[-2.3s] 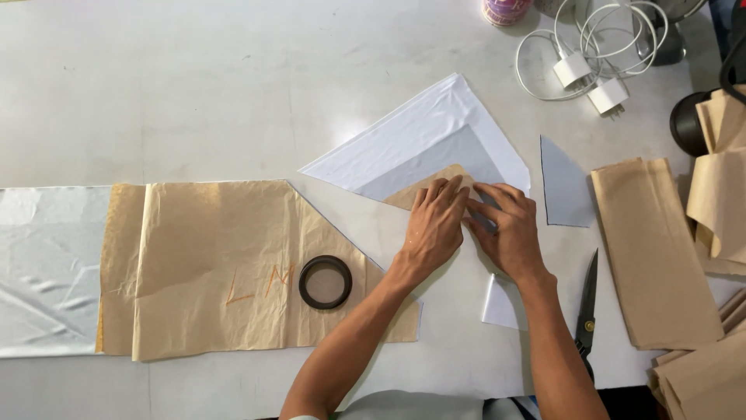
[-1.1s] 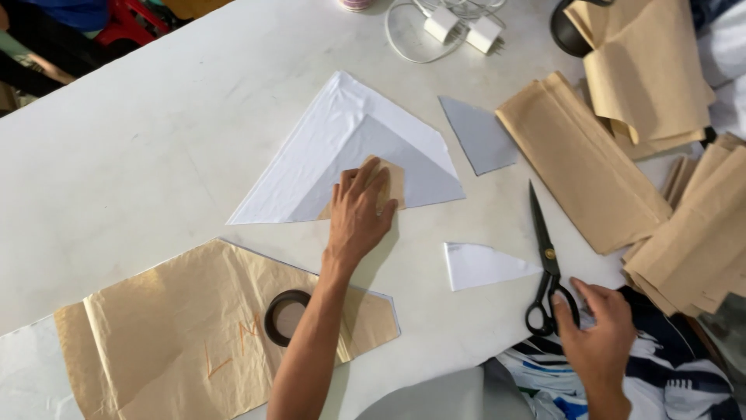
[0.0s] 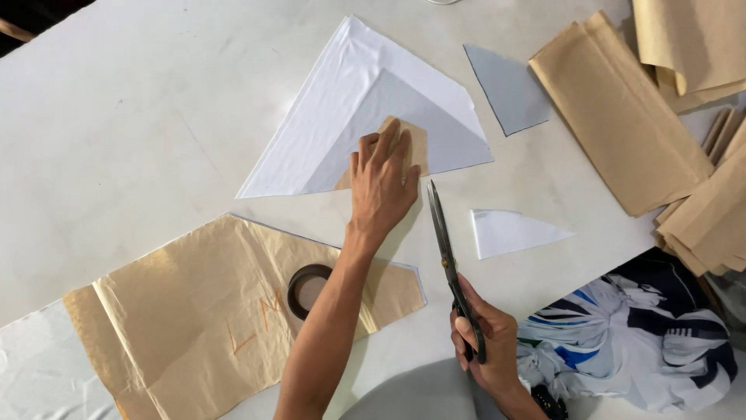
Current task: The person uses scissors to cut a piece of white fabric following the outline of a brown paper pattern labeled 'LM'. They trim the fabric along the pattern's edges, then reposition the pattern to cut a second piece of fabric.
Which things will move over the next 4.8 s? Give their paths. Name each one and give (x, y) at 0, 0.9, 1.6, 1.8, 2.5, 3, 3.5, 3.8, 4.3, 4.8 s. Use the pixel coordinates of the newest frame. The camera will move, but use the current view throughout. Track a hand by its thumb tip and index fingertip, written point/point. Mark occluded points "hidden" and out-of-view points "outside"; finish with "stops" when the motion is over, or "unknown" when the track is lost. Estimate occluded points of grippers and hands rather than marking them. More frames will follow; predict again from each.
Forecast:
black tailor scissors: (449, 266) (434, 241) (432, 232) (434, 229) (434, 216) (435, 209) (433, 205) (443, 208) (475, 191) (490, 158)
left hand: (410, 169)/(406, 137) (408, 168)/(404, 136) (389, 162)/(404, 137) (383, 172)/(405, 136) (389, 168)/(407, 137) (389, 169)/(407, 137) (392, 168)/(408, 137) (404, 167)/(406, 137) (405, 167)/(406, 136) (389, 166)/(403, 136)
right hand: (455, 319)/(462, 276) (429, 294)/(445, 255) (427, 286)/(444, 248) (430, 285)/(445, 246) (429, 269)/(442, 236) (430, 261)/(443, 230) (429, 255)/(441, 223) (448, 253)/(454, 223) (508, 234)/(496, 205) (550, 182)/(516, 164)

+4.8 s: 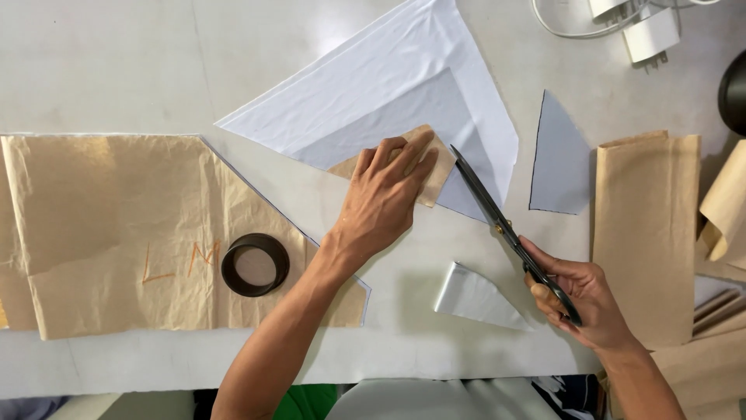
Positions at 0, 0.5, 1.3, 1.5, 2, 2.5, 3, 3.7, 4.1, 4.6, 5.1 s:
black tailor scissors: (502, 226) (509, 223) (500, 214) (498, 212) (496, 209) (492, 201) (488, 195) (484, 189) (513, 218) (506, 280) (505, 266)
large folded white fabric piece: (402, 99) (402, 99) (402, 99) (402, 99) (402, 99) (402, 99) (402, 99) (402, 99) (402, 99) (381, 155) (374, 151)
small brown paper pattern: (408, 165) (410, 165) (409, 162) (408, 160) (409, 160) (410, 161) (410, 160) (409, 161) (406, 163) (359, 228) (353, 234)
left hand: (398, 181)/(429, 158) (387, 185)/(430, 156) (390, 182)/(429, 152) (388, 182)/(430, 151) (391, 177)/(431, 151) (405, 181)/(425, 153) (404, 180)/(426, 151) (401, 180)/(425, 153) (422, 176)/(422, 155) (355, 246)/(381, 231) (356, 246)/(376, 236)
right hand: (544, 284)/(522, 242) (545, 292)/(531, 235) (536, 280)/(523, 227) (526, 279)/(517, 225) (523, 278)/(515, 220) (519, 268)/(510, 212) (519, 262)/(509, 206) (512, 253)/(504, 199) (546, 290)/(537, 233) (546, 348)/(528, 291) (550, 322)/(523, 272)

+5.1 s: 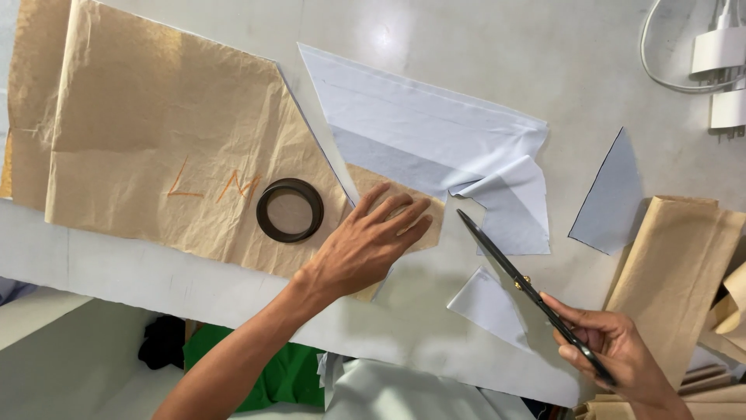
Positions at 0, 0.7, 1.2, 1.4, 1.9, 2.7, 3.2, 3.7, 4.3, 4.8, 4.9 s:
black tailor scissors: (525, 285) (517, 251) (517, 248) (512, 244) (511, 238) (502, 227) (493, 223) (483, 216) (468, 205) (462, 201) (455, 199)
left hand: (398, 223)/(422, 219) (384, 225)/(428, 219) (384, 226)/(427, 219) (382, 225)/(428, 218) (380, 225)/(425, 219) (384, 229)/(427, 219) (387, 227)/(427, 218) (386, 228)/(427, 218) (381, 230)/(428, 217) (389, 228)/(427, 216) (391, 228)/(427, 216)
right hand: (556, 349)/(541, 295) (563, 309)/(541, 258) (563, 308)/(541, 256) (558, 303)/(534, 249) (557, 299)/(534, 244) (545, 288)/(522, 229) (533, 285)/(510, 227) (522, 276)/(499, 220) (509, 264)/(485, 209) (507, 257)/(481, 205) (502, 254)/(475, 202)

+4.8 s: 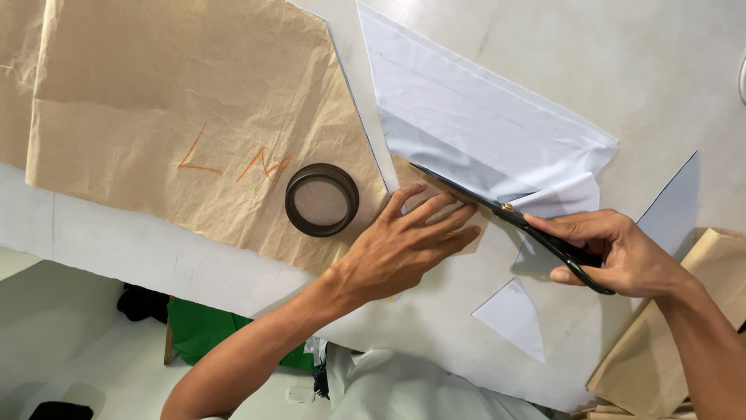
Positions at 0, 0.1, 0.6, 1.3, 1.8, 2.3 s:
black tailor scissors: (507, 211) (501, 208) (498, 205) (488, 197) (574, 227) (650, 310)
large folded white fabric piece: (487, 131) (487, 131) (487, 131) (487, 131) (487, 131) (552, 78)
left hand: (428, 233)/(476, 228) (430, 234)/(476, 229) (438, 234)/(476, 227) (439, 233)/(475, 227) (488, 233)/(503, 217) (609, 137)/(627, 127)
right hand: (550, 278)/(528, 219) (546, 276)/(523, 215) (545, 268)/(519, 211) (536, 259)/(509, 203) (585, 309)/(596, 246) (618, 381)/(656, 334)

